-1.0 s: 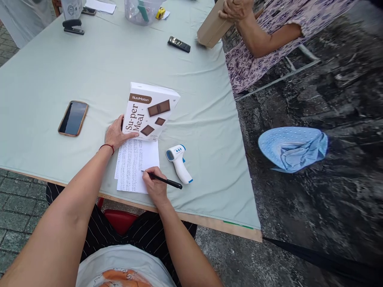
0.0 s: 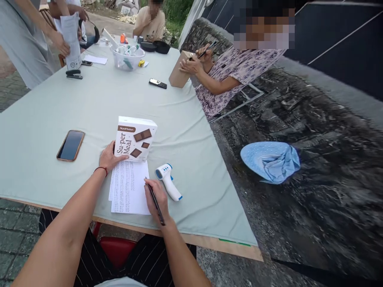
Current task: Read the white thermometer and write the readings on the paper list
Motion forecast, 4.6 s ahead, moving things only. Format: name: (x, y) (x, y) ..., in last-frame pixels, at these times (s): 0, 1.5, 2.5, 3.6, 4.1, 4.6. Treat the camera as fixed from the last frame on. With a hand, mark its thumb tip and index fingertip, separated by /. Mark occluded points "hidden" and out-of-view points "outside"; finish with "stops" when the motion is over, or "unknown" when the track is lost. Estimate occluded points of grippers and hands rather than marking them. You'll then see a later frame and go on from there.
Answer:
white and blue infrared thermometer: (168, 180) (160, 163) (144, 146) (155, 159) (174, 171) (173, 181)
black pen: (155, 203) (151, 186) stops
left hand: (128, 156)/(120, 142) (123, 149)/(116, 139) stops
right hand: (148, 186)/(143, 180) (155, 172)/(153, 168) (139, 151)/(137, 149) (152, 165)/(148, 169) (166, 179)/(163, 176) (169, 186)/(175, 178)

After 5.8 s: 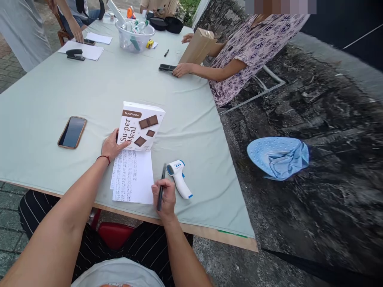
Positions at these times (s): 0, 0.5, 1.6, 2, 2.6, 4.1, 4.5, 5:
black pen: (162, 187) (161, 195) (156, 188) (163, 185) (168, 183) (172, 184) (163, 186) (158, 187)
right hand: (154, 186)/(156, 184) (145, 183)/(145, 183) (140, 182)/(140, 185) (139, 181)/(140, 183) (138, 179)/(138, 179) (140, 179)/(139, 180) (140, 182)/(139, 183) (139, 182)/(139, 184)

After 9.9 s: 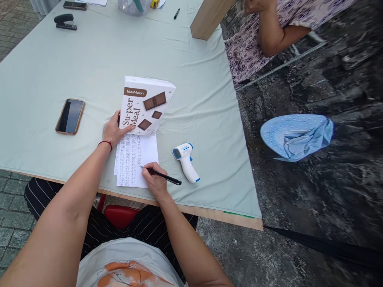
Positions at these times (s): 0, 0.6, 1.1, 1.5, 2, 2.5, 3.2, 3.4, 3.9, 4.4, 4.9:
white and blue infrared thermometer: (186, 161) (186, 161) (183, 157) (160, 137) (155, 113) (157, 112) (177, 127) (195, 137) (176, 149) (183, 156) (183, 156)
black pen: (162, 175) (162, 173) (154, 164) (154, 164) (154, 164) (154, 164) (154, 164) (154, 164) (154, 164) (156, 157) (167, 165)
left hand: (134, 127)/(125, 112) (134, 126)/(125, 113) (133, 125)/(125, 114) (130, 124)/(123, 114) (130, 125)/(123, 114) (131, 125)/(123, 114) (129, 124)/(123, 113) (129, 123)/(122, 113) (128, 123)/(121, 113) (128, 122)/(121, 112) (130, 124)/(123, 112)
right hand: (145, 168)/(145, 171) (159, 160)/(151, 153) (175, 163)/(185, 158) (154, 145)/(152, 146) (145, 118)/(145, 125) (146, 117)/(146, 124) (162, 137)/(159, 141) (173, 148)/(168, 150) (171, 157)/(176, 149) (144, 155)/(149, 152) (155, 166)/(156, 156)

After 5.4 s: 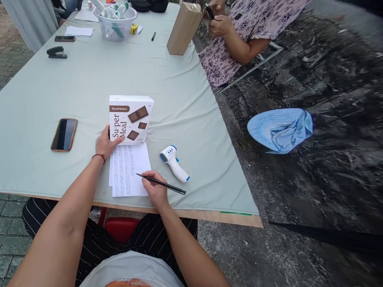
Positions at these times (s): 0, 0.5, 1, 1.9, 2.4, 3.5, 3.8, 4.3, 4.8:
black pen: (162, 183) (158, 180) (153, 185) (151, 184) (150, 186) stops
right hand: (142, 178)/(142, 176) (139, 178)/(139, 177) (138, 179)/(138, 182) stops

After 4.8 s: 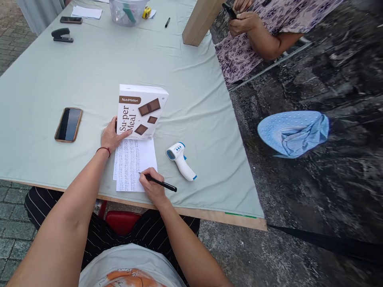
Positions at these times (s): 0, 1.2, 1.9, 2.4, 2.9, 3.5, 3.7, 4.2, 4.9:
white and blue infrared thermometer: (180, 160) (180, 160) (180, 160) (177, 154) (145, 139) (142, 138) (141, 136) (146, 139) (175, 150)
black pen: (159, 182) (160, 181) (166, 165) stops
left hand: (131, 131)/(123, 119) (131, 131)/(122, 119) (129, 130)/(121, 118) (124, 126)/(120, 117) stops

